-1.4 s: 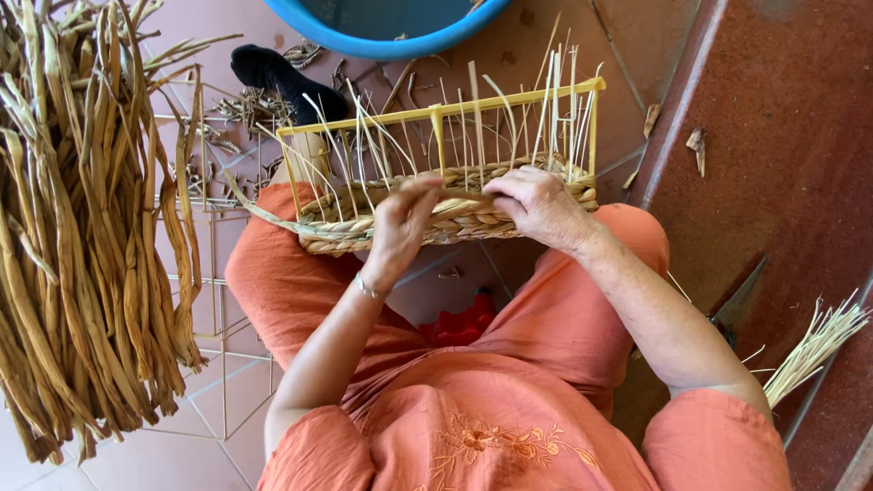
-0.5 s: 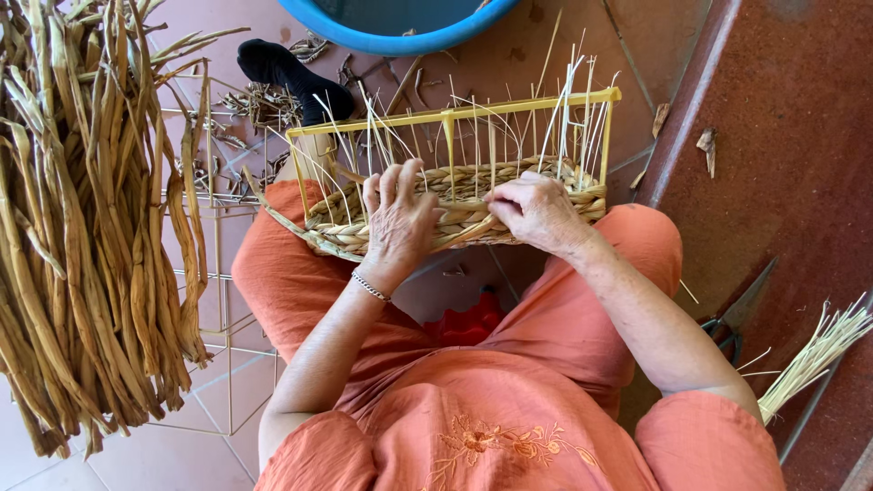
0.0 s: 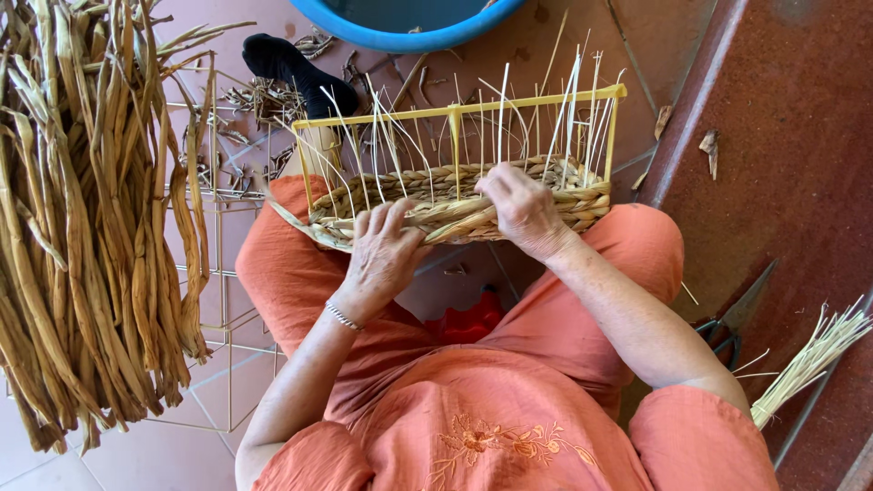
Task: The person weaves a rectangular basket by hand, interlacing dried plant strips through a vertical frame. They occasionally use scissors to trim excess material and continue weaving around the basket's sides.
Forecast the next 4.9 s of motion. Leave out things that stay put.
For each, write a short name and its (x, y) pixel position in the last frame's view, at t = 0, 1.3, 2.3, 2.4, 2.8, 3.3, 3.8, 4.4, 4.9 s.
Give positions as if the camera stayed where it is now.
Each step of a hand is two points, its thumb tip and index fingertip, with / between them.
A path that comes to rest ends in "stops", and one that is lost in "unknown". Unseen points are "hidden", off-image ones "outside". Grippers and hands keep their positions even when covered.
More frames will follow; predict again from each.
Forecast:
rectangular woven basket on yellow frame: (460, 177) (460, 181) (461, 182) (462, 182) (460, 179) (459, 179) (459, 173) (461, 170) (441, 177)
long thick dried plant strip: hidden hidden hidden hidden hidden hidden (201, 238) (202, 238) (223, 256)
thin dried plant strip: (300, 226) (318, 209) (302, 231) stops
short dried plant strip: (457, 225) (455, 236) (441, 124) (472, 119) (449, 157) hidden hidden hidden hidden
left hand: (431, 248)/(419, 237) (409, 212)/(415, 207) (455, 181)/(455, 155) (454, 179)/(455, 148) (441, 187)/(440, 185) (372, 209)/(359, 186) (167, 327)/(147, 333) (211, 299)/(195, 305) (229, 277)/(240, 274)
right hand: (489, 180)/(484, 179) (485, 189)/(488, 192) (479, 182)/(478, 167) (474, 187)/(472, 178) (477, 186)/(474, 171) (465, 199)/(468, 186) (474, 193)/(476, 181) (478, 190)/(481, 180) (445, 206)/(447, 198)

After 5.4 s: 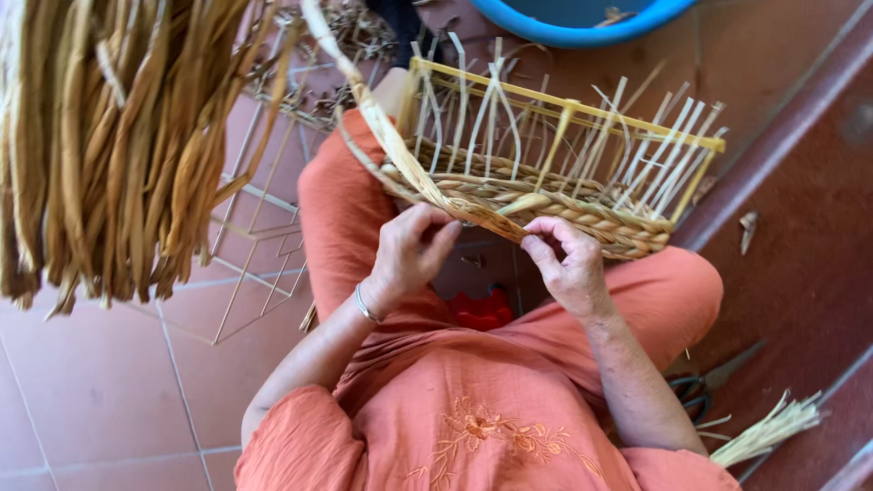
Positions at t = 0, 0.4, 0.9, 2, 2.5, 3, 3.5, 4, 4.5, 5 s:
black scissors: (698, 386) (698, 386) (698, 386) (691, 367) (683, 365) (753, 357) (763, 347) (762, 349) (747, 349) (752, 353)
long thick dried plant strip: (402, 157) (471, 184) (537, 239) (553, 281) (639, 298) (648, 291) stops
left hand: (457, 226)/(450, 220) (594, 245)/(596, 230) (654, 271)/(655, 261) (719, 297)/(719, 286) (735, 274)/(735, 268) (739, 249)/(739, 251) (737, 252)/(734, 253) (737, 247)/(732, 248) (738, 247)/(733, 248) (727, 260)/(722, 257)
right hand: (526, 240)/(528, 230) (613, 252)/(632, 224) (687, 270)/(689, 261) (650, 378)/(676, 379) (655, 375)/(682, 382) (709, 380)/(739, 334) (692, 364)/(756, 321) (695, 377)/(761, 329) (679, 361)/(747, 329) (689, 371)/(749, 326)

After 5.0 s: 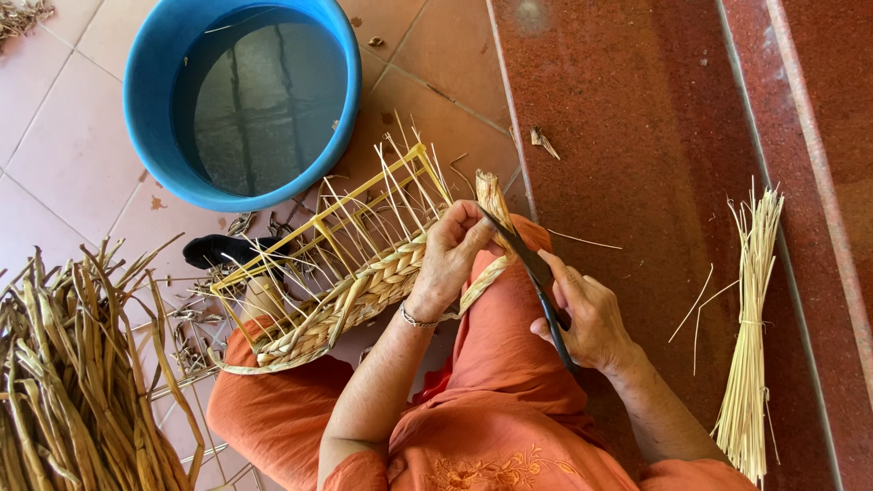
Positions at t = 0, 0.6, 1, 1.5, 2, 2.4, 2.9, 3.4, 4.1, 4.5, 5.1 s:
black scissors: (539, 276) (537, 276) (537, 276) (537, 276) (539, 279) (539, 277) (603, 232) (620, 258) (521, 271) stops
long thick dried plant strip: (477, 286) (475, 285) (476, 286) (477, 288) (488, 279) (493, 280) (313, 299) (268, 344) (219, 392) (231, 385) (223, 378)
thin dried plant strip: (266, 368) (266, 368) (266, 368) (266, 368) (266, 368) (266, 368) (266, 368) (266, 368) (266, 368) (291, 362) (242, 298)
left hand: (489, 221)/(492, 218) (481, 214)/(487, 209) (487, 221)/(492, 221) (491, 226)/(499, 223) (499, 229)/(508, 233) (506, 241)/(511, 240) (231, 289)/(258, 289) unknown
right hand: (526, 323)/(544, 248) (528, 327)/(545, 254) (523, 318)/(545, 252) (525, 317)/(543, 253) (527, 310)/(540, 258) (535, 316)/(542, 256) (595, 245)/(622, 228) (629, 226)/(640, 215) (365, 275)/(358, 271) stops

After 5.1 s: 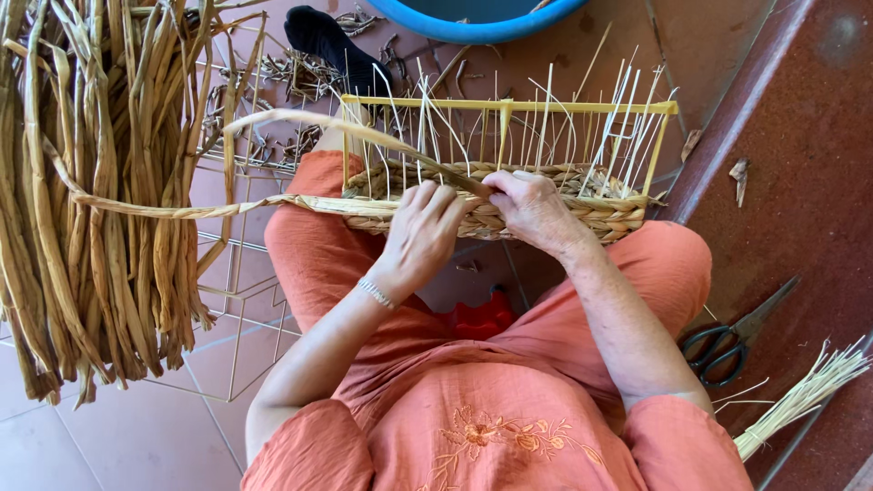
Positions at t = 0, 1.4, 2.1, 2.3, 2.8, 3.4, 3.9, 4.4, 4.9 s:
long thick dried plant strip: (280, 200) (292, 211) (302, 210) (312, 246) (338, 164) (364, 118) (323, 147) (282, 217) (284, 220)
thin dried plant strip: (355, 130) (345, 184) (347, 183) (349, 186) (358, 177) (353, 229) (319, 267) (409, 230) (361, 190)
left hand: (441, 204)/(452, 191) (413, 228)/(417, 209) (443, 247)/(448, 220) (433, 256)/(447, 225) (438, 210)/(441, 200) (444, 196)/(453, 204) (407, 195)/(414, 186) (410, 217)/(392, 203) (412, 200)/(418, 185)
right hand: (491, 195)/(482, 184) (477, 189)/(481, 195) (477, 196)/(472, 185) (470, 192)/(466, 188) (474, 190)/(467, 185) (472, 190)/(467, 183) (460, 192)/(467, 195) (456, 178)/(470, 156) (454, 200)/(452, 189)

